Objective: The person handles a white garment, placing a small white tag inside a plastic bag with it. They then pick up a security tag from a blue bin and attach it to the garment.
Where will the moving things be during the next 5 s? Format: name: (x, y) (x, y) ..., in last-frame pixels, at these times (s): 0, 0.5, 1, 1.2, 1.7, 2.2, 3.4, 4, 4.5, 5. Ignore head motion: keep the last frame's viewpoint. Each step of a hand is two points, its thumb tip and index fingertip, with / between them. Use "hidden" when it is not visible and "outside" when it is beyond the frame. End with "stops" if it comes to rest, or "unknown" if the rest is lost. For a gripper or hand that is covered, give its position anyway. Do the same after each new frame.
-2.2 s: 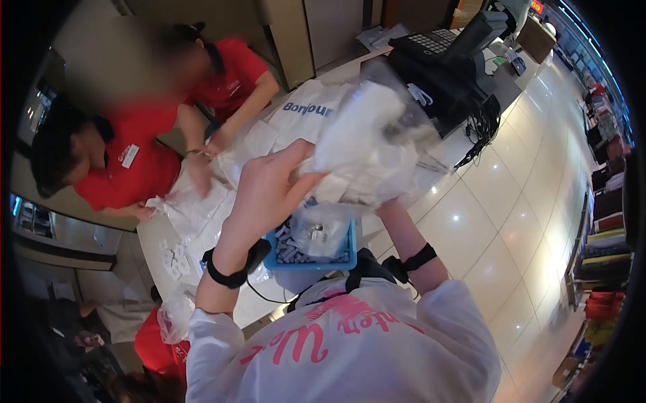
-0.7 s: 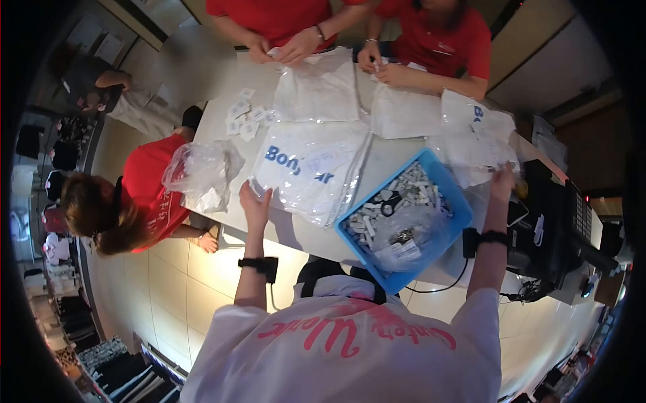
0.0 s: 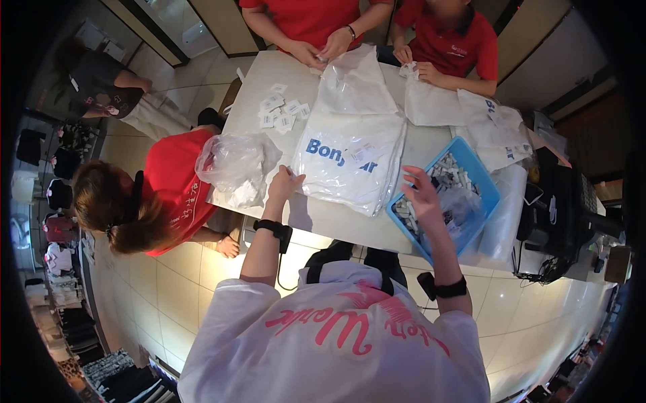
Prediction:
white Bonjour shirt in clear plastic bag: (348, 161) (322, 205) (339, 208) (342, 207) (329, 169) (359, 202) (395, 187) (384, 173) (379, 169) (378, 179)
left hand: (302, 177)/(288, 176) (302, 245)/(290, 242) (320, 213)/(313, 212) (334, 196)/(323, 199) (297, 178)/(303, 169) (371, 231)/(356, 231) (399, 190)/(384, 189) (383, 172)/(373, 186) (383, 174)/(368, 192) (399, 177)/(386, 181)
right hand: (401, 189)/(405, 170) (311, 177)/(319, 159) (332, 189)/(333, 160) (346, 209)/(345, 180) (370, 244)/(381, 228) (377, 231)/(388, 230) (442, 171)/(423, 174) (406, 158)/(396, 177) (429, 172)/(410, 192) (407, 171)/(411, 179)

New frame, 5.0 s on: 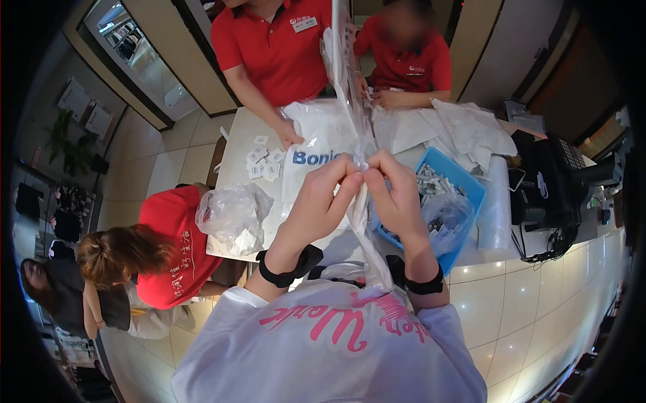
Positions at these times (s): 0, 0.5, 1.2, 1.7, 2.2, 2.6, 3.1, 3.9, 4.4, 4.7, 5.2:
white Bonjour shirt in clear plastic bag: (361, 201) (364, 203) (356, 197) (339, 203) (323, 219) (320, 216) (319, 222) (293, 212) (304, 217) (303, 215) (308, 222)
left hand: (361, 177)/(352, 185) (357, 185)/(340, 188) (332, 148)/(338, 160) (332, 186)/(332, 173) (306, 200)/(307, 194) (294, 195)/(298, 194) (303, 191)/(309, 192) (278, 203)/(277, 204) (269, 191)/(272, 201) (260, 184)/(266, 192) (298, 206)/(297, 195)
right hand: (365, 170)/(373, 178) (392, 153)/(383, 166) (403, 156)/(389, 161) (348, 197)/(351, 199) (349, 219)/(352, 203) (336, 231)/(340, 217) (333, 230)/(333, 215) (307, 199)/(308, 203) (325, 172)/(322, 175) (323, 188)/(321, 183) (315, 191)/(312, 184)

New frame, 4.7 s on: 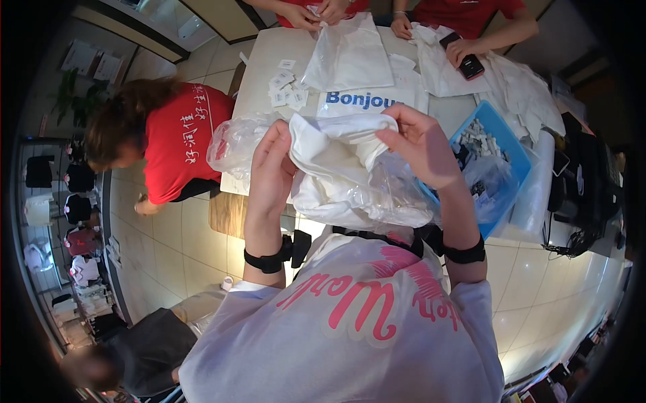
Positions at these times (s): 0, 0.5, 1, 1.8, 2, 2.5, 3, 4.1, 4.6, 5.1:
left hand: (288, 127)/(296, 137) (338, 157)/(338, 143) (307, 125)/(316, 129) (345, 174)/(337, 172) (345, 158)/(332, 160) (313, 140)/(314, 142) (314, 135)/(319, 143) (335, 156)/(329, 155) (317, 155)/(319, 154) (288, 148)/(295, 145)
right hand: (375, 138)/(372, 129) (365, 143)/(360, 131) (372, 154)/(371, 155) (376, 136)/(372, 140) (356, 170)/(365, 158) (374, 140)/(374, 144) (374, 161)/(377, 159) (338, 154)/(343, 141) (359, 129)/(365, 127) (339, 143)/(338, 142)

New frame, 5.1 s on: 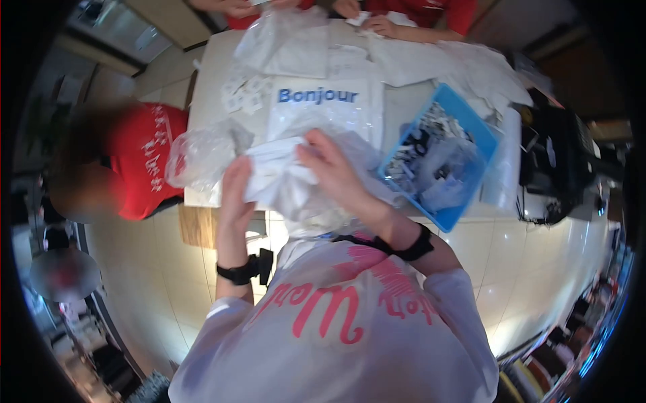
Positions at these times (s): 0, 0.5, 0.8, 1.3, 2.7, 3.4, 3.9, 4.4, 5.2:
white Bonjour shirt in clear plastic bag: (298, 181) (329, 185) (329, 175) (328, 172) (328, 169) (333, 171) (362, 174) (333, 172) (308, 168)
left hand: (245, 161)/(251, 156) (319, 172)/(330, 173) (317, 156)/(327, 157) (316, 155)/(326, 155) (317, 151)/(326, 152) (320, 180)/(320, 155) (342, 198)/(339, 161) (314, 174)/(322, 155) (305, 157)/(311, 161)
right hand: (295, 151)/(294, 150) (427, 176)/(429, 171) (441, 194)/(441, 191) (447, 186)/(450, 182) (446, 190)/(449, 185) (442, 192)/(442, 187) (441, 191)/(442, 186) (444, 185)/(447, 178) (361, 161)/(358, 156)

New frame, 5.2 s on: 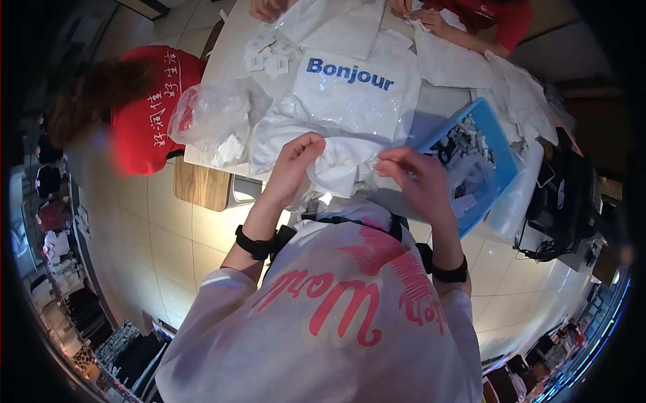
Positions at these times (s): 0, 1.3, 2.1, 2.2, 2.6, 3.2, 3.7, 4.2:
white Bonjour shirt in clear plastic bag: (323, 156) (306, 154) (305, 143) (297, 140) (297, 135) (308, 134) (306, 138) (307, 148)
small white paper tag: hidden hidden hidden hidden hidden (279, 61) (266, 49) (314, 141)
left hand: (322, 144)/(327, 149) (332, 141)/(332, 143) (327, 157)/(325, 157) (326, 158)/(325, 156) (320, 144)/(319, 141) (280, 71)/(275, 57) (268, 55)/(265, 55) (309, 144)/(307, 136)
right hand: (387, 165)/(384, 157) (346, 155)/(347, 141) (339, 154)/(343, 144) (336, 155)/(339, 146) (335, 154)/(335, 145) (340, 160)/(336, 145) (337, 158)/(333, 145) (341, 183)/(332, 171)

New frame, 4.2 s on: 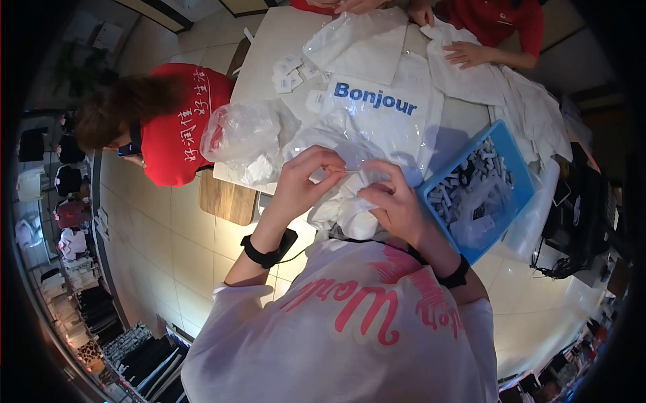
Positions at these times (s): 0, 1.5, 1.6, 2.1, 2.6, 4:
white Bonjour shirt in clear plastic bag: (338, 176) (339, 172) (338, 173) (337, 172) (337, 172) (361, 174)
small white paper tag: (344, 170) (362, 202) (361, 202) (362, 203) (364, 204) (353, 203)
left hand: (340, 172)/(338, 166) (354, 206)/(353, 203) (353, 206)/(352, 203) (356, 208)/(353, 204) (357, 207)/(353, 206) (354, 203)/(351, 196)
right hand: (368, 209)/(360, 198) (374, 216)/(369, 211) (374, 216)/(371, 211) (376, 218)/(370, 211) (376, 218)/(367, 214) (459, 180)/(460, 169)

